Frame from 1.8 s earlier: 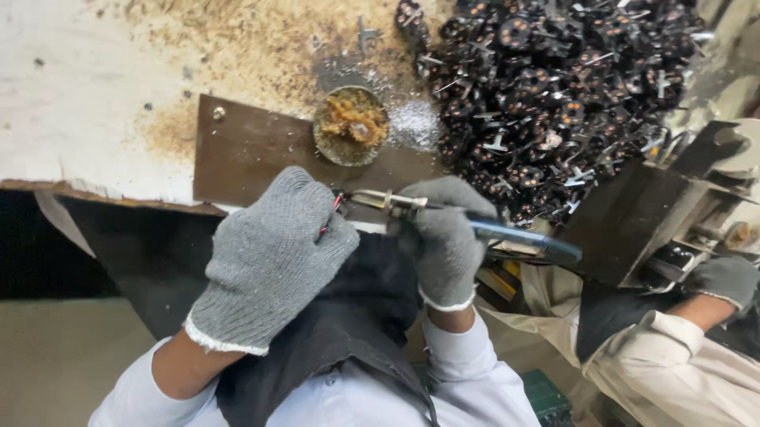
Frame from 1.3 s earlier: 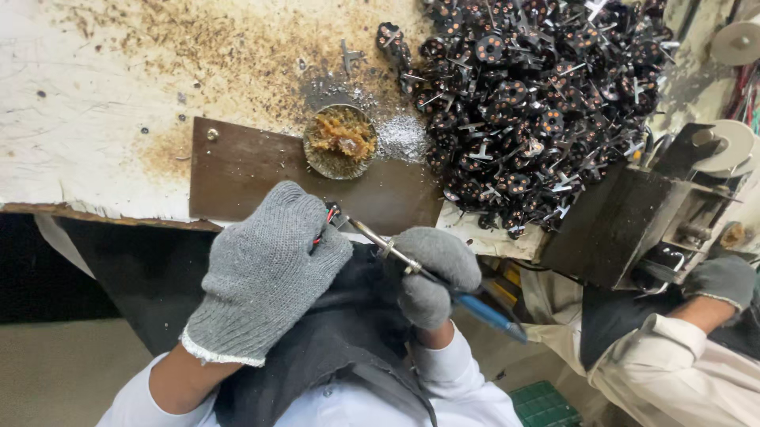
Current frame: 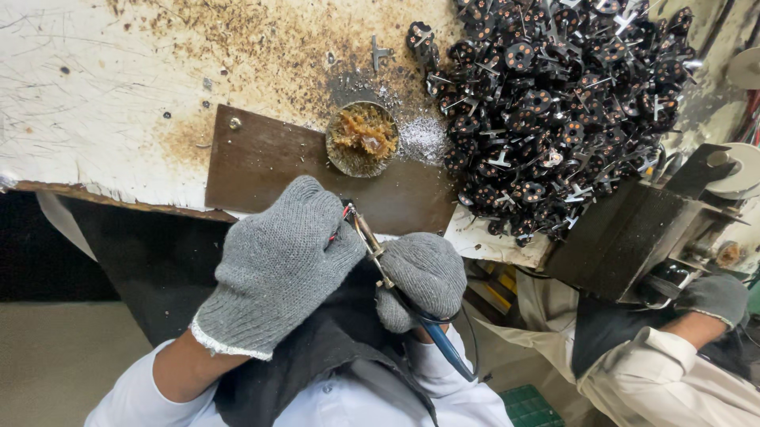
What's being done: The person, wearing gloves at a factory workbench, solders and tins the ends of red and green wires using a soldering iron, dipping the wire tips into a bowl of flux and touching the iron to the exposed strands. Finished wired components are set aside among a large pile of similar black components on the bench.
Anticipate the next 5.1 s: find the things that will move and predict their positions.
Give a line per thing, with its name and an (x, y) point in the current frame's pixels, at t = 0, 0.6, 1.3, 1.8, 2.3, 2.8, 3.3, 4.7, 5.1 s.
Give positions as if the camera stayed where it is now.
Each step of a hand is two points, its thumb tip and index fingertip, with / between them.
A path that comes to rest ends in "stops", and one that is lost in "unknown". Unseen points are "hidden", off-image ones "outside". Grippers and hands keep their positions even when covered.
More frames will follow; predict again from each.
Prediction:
blue-handled soldering iron: (406, 301) (412, 294) (477, 275) (418, 235) (418, 190) (415, 212) (406, 228) hidden (396, 197)
black cable with red and green wires: (340, 223) (340, 225) (340, 222) (237, 193) (247, 187) (258, 181) (271, 178) hidden hidden
round black switch component: (348, 209) (348, 208) (352, 208) (255, 180) (264, 174) (273, 167) (284, 166) hidden hidden
left hand: (360, 236)/(333, 227) (361, 235)/(334, 226) (351, 231)/(332, 224) (254, 191)/(226, 194) unknown
right hand: (370, 299)/(383, 259) (389, 279)/(393, 255) (471, 240)/(486, 224) (406, 214)/(413, 190) (388, 206)/(414, 169) (394, 208)/(410, 182) (395, 200)/(415, 183) unknown

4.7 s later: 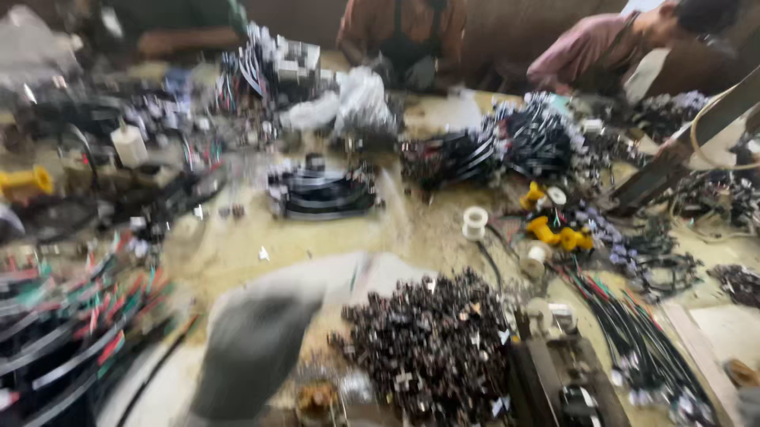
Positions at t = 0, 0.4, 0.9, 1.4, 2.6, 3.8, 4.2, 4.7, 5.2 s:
left hand: (305, 288)/(307, 279) (302, 253)/(304, 244) outside outside outside outside outside outside outside

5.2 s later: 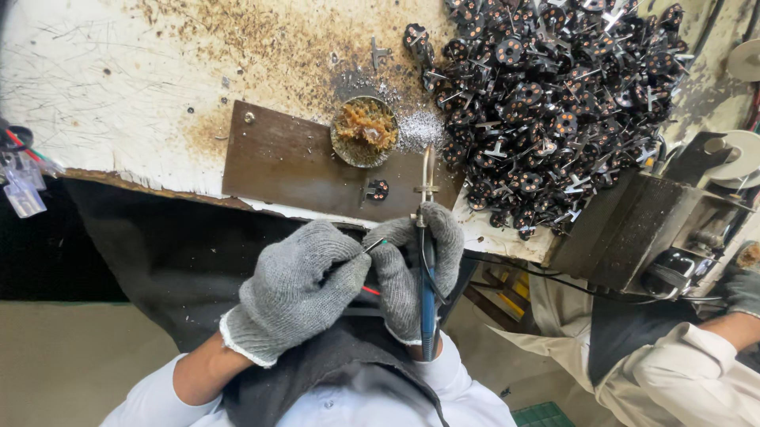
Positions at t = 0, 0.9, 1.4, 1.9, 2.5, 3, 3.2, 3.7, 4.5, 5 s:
blue-handled soldering iron: (425, 251) (405, 236) (450, 274) (417, 277) (429, 279) (438, 283) (423, 285) (426, 271) (538, 292) (461, 228)
black cable with red and green wires: (366, 250) (302, 163) (337, 208) (333, 214) stops
round black switch component: (378, 190) (370, 193) (351, 178) (350, 185) (350, 194) stops
left hand: (361, 262)/(352, 257) (340, 166)/(329, 164) (343, 214)/(332, 202) (348, 219)/(335, 210) (353, 222)/(337, 213) (355, 216)/(338, 212) (352, 221)/(335, 215) (357, 214)/(338, 207) (352, 218)/(335, 212) (355, 219)/(337, 198)
right hand: (381, 249)/(427, 208) (377, 206)/(383, 195) (407, 252)/(410, 248) (391, 263)/(394, 243) (400, 263)/(398, 244) (401, 264)/(410, 245) (396, 266)/(399, 250) (391, 259)/(391, 235) (505, 259)/(511, 235) (435, 200)/(436, 173)

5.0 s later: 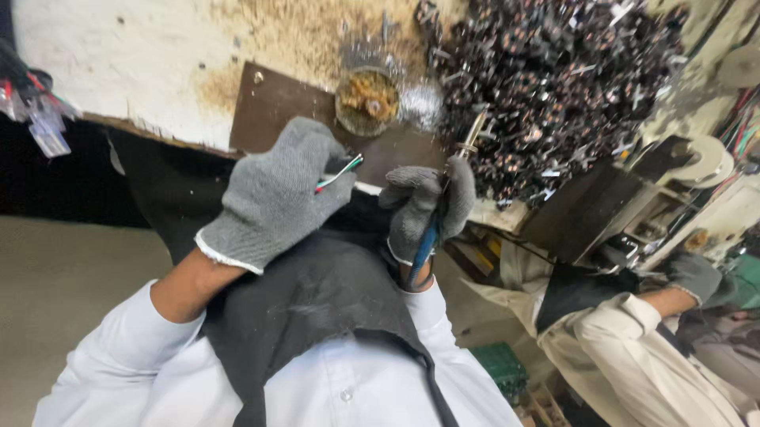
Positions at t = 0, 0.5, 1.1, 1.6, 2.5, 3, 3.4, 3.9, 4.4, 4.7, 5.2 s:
blue-handled soldering iron: (444, 199) (444, 210) (436, 188) (417, 207) (372, 215) (374, 212) (375, 210) (376, 207) (379, 197) (379, 203) (414, 228)
black cable with red and green wires: (336, 176) (349, 192) (340, 176) (347, 182) (338, 136) (339, 141) (341, 146) (342, 152) (332, 160) (337, 161) (340, 162)
left hand: (351, 181)/(336, 160) (347, 217)/(345, 195) (345, 181)/(336, 176) (354, 162)/(338, 161) (330, 143)/(324, 138) unknown
right hand: (425, 173)/(429, 146) (383, 216)/(413, 195) (391, 180)/(438, 164) (377, 182)/(408, 178) (355, 177)/(373, 164) unknown

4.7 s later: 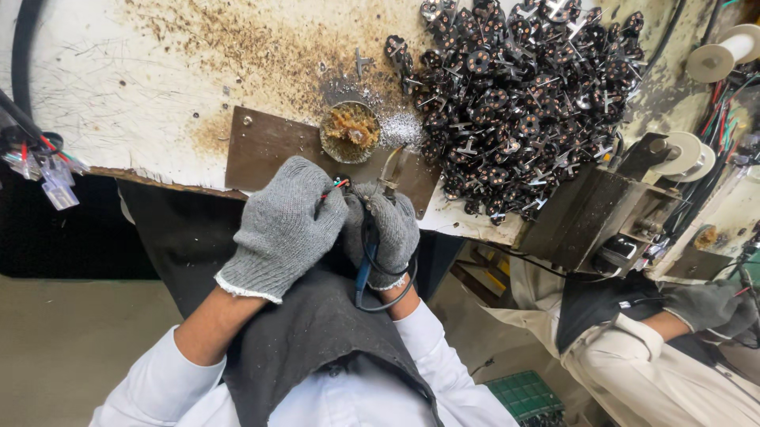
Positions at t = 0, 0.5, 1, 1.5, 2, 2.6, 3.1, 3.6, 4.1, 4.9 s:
blue-handled soldering iron: (374, 225) (412, 248) (396, 248) (393, 259) (409, 252) (408, 264) (415, 247) (446, 229) (427, 208) (433, 238)
right hand: (349, 202)/(360, 192) (381, 237)/(382, 224) (372, 239)/(374, 222) (364, 239)/(368, 220) (380, 244)/(385, 225) (380, 251)/(385, 233) (382, 235)/(382, 225) (419, 221)/(414, 211) (412, 183)/(435, 163) (403, 198)/(443, 190)

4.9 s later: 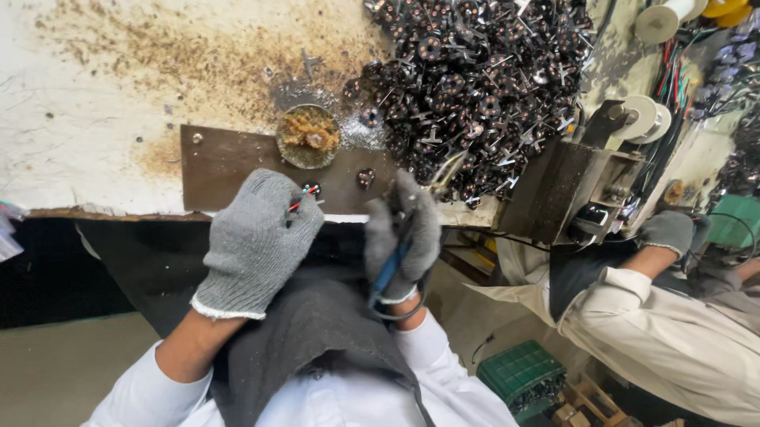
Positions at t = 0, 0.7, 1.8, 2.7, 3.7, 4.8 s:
blue-handled soldering iron: (410, 231) (350, 231) (345, 225) (350, 237) (395, 233) (406, 247)
black cable with red and green wires: (299, 199) (263, 201) (267, 199) hidden hidden hidden
round black switch component: (311, 190) (277, 188) (280, 187) hidden hidden hidden
black cable with red and green wires: hidden hidden hidden hidden (44, 142) (330, 235)
left hand: (310, 204)/(295, 205) (274, 188)/(264, 193) (274, 201)/(260, 205) unknown
right hand: (374, 195)/(412, 182) (342, 207)/(339, 185) (339, 213)/(326, 193) (330, 209)/(345, 193) (374, 219)/(395, 194) (376, 235)/(416, 196)

